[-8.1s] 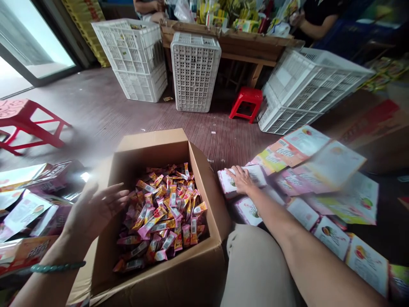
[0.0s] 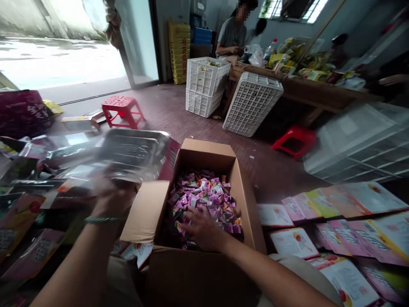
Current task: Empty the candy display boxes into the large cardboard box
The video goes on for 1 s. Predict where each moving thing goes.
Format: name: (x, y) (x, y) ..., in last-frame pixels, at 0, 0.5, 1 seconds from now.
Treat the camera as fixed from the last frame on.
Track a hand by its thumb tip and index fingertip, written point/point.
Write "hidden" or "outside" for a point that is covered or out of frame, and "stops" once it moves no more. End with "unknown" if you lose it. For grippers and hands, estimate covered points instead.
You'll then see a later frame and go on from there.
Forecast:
right hand: (192, 231)/(183, 221) (204, 189)/(203, 182) (267, 227)/(258, 208)

